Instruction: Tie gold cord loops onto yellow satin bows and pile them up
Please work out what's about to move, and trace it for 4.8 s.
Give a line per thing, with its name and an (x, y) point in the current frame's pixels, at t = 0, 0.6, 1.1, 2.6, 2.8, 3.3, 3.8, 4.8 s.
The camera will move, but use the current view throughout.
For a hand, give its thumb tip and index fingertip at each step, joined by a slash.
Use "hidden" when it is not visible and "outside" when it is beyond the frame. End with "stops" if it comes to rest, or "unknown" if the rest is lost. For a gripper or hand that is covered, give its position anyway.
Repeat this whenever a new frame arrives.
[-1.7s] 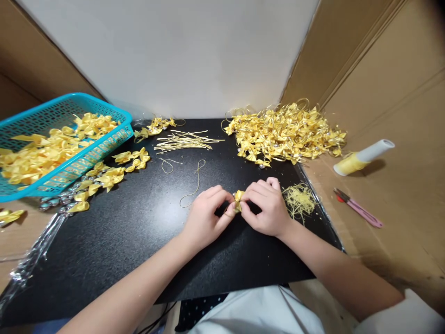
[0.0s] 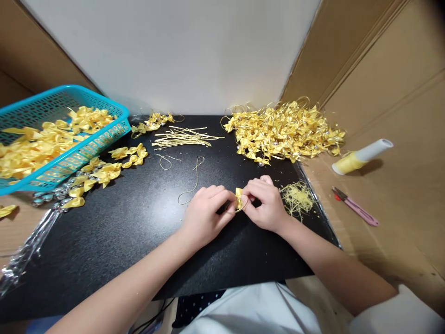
yellow satin bow with cord loop: (239, 198) (236, 196) (235, 195) (316, 87) (296, 108) hidden hidden hidden
long gold cord: (197, 181) (197, 181) (197, 181) (197, 181) (197, 181) (197, 181) (197, 181) (183, 209)
left hand: (233, 202)/(232, 205) (236, 202)/(231, 210) (232, 198)/(229, 207) (200, 176)/(198, 181) (200, 176)/(197, 182) (159, 159)/(167, 167) (171, 163)/(174, 170) (202, 182)/(195, 182)
right hand: (243, 195)/(247, 204) (245, 192)/(242, 192) (240, 191)/(241, 202) (313, 91)/(305, 103) (296, 92)/(294, 97) (251, 169)/(251, 174) (196, 204)/(199, 201) (196, 175)/(199, 177)

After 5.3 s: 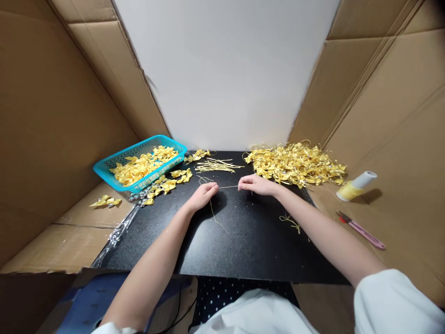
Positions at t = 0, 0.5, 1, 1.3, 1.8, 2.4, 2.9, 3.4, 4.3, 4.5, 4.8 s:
long gold cord: (214, 190) (244, 202) (248, 195) (248, 198) (254, 203) (252, 202) (251, 202) stops
left hand: (219, 186)/(212, 195) (238, 198)/(240, 188) (244, 193)/(237, 203) (245, 192)/(243, 202) (251, 201)/(253, 202) (252, 204)/(252, 211) (253, 202)/(250, 209) (251, 199)/(252, 203) (247, 204)/(246, 211) (244, 203)/(243, 210) (244, 203)/(242, 211)
right hand: (239, 187)/(240, 191) (255, 199)/(255, 204) (254, 196)/(253, 202) (253, 201)/(254, 208) (255, 207)/(256, 212) (254, 202)/(252, 204) (251, 207)/(248, 202) (252, 208)/(252, 212) (251, 207)/(254, 211) stops

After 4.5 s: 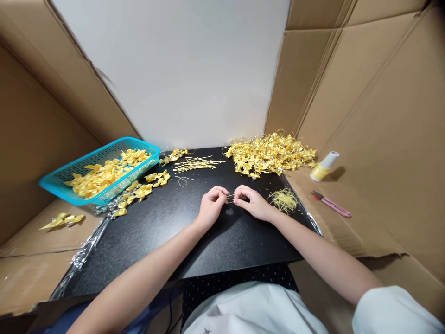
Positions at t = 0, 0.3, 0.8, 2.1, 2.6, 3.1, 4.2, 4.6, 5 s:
left hand: (226, 197)/(226, 205) (226, 198)/(225, 205) (227, 196)/(230, 200) (227, 195)/(230, 196) (227, 196)/(229, 199) (228, 194)/(229, 197) (234, 198)/(233, 204) (233, 196)/(231, 203) (231, 196)/(229, 203)
right hand: (234, 201)/(237, 204) (234, 198)/(237, 201) (235, 199)/(238, 201) (231, 197)/(234, 201) (229, 199)/(232, 199) (233, 197)/(235, 200) (234, 199)/(233, 195) (236, 200)/(236, 194) (239, 200)/(239, 194)

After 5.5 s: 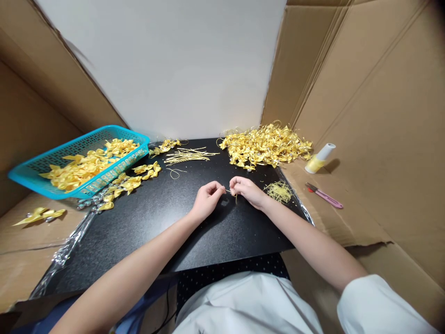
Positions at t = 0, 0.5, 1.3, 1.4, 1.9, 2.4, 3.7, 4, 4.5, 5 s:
long gold cord: (229, 191) (227, 195) (225, 191) (225, 192) (222, 186) (222, 184) (225, 183) (227, 183) (229, 184) (222, 197)
left hand: (225, 188)/(222, 195) (226, 188)/(224, 196) (220, 186)/(214, 193) (219, 186)/(214, 193) (217, 184)/(215, 191) (216, 183)/(213, 190) (215, 182)/(210, 188) (215, 182)/(210, 188) (217, 185)/(213, 192) (271, 194)/(266, 203)
right hand: (234, 191)/(232, 187) (228, 195)/(228, 190) (251, 188)/(249, 186) (238, 193)/(234, 188) (231, 188)/(228, 194) (237, 186)/(234, 193) (244, 183)/(244, 188) (246, 182)/(246, 188) (252, 182)/(252, 189) (270, 193)/(269, 199)

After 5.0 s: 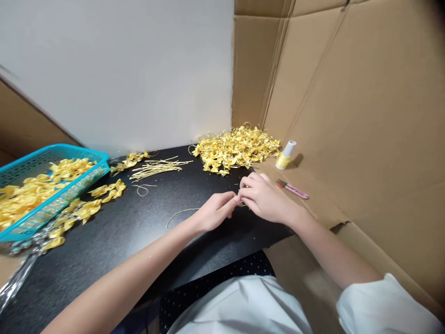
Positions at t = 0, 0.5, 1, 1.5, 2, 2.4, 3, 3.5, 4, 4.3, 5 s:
long gold cord: (191, 210) (205, 213) (211, 211) (211, 212) (211, 211) (209, 200) (196, 226) (194, 220) (188, 243) (193, 238) (194, 237)
pink thread snips: (293, 189) (290, 187) (286, 209) (277, 204) (278, 199) (297, 191) (297, 195) stops
yellow satin bow: hidden hidden hidden hidden hidden hidden hidden hidden hidden (102, 197) (190, 194)
left hand: (240, 199)/(238, 208) (253, 196)/(248, 211) (260, 192)/(256, 207) (263, 190)/(261, 204) (263, 190)/(260, 204) (222, 152)/(220, 166) (203, 269)/(206, 288) (207, 281)/(204, 290) (114, 208)/(119, 203) (113, 196)/(109, 203) (190, 196)/(185, 196)
right hand: (240, 197)/(241, 203) (286, 187)/(288, 188) (282, 191)/(283, 200) (272, 197)/(267, 202) (275, 195)/(270, 195) (286, 188)/(288, 185) (205, 172)/(206, 175) (201, 167)/(198, 168) (191, 192)/(198, 195) (200, 197)/(204, 200) (202, 197)/(201, 199)

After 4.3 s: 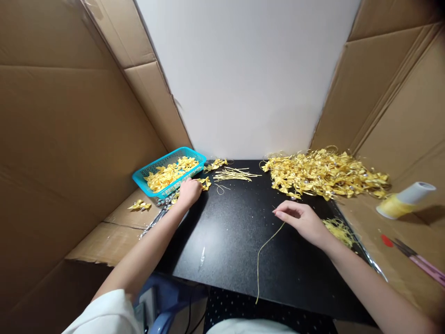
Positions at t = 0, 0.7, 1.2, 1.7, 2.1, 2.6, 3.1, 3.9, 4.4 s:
yellow satin bow: (200, 185) (263, 206) (269, 213) (270, 217) (268, 213) (268, 213) (267, 213) (263, 209) (267, 214)
left hand: (205, 186)/(203, 191) (264, 208)/(256, 205) (266, 209)/(265, 212) (272, 220)/(272, 215) (271, 219)/(266, 212) (270, 221)/(267, 209) (268, 217)/(267, 209) (264, 213)/(263, 213) (268, 220)/(266, 209)

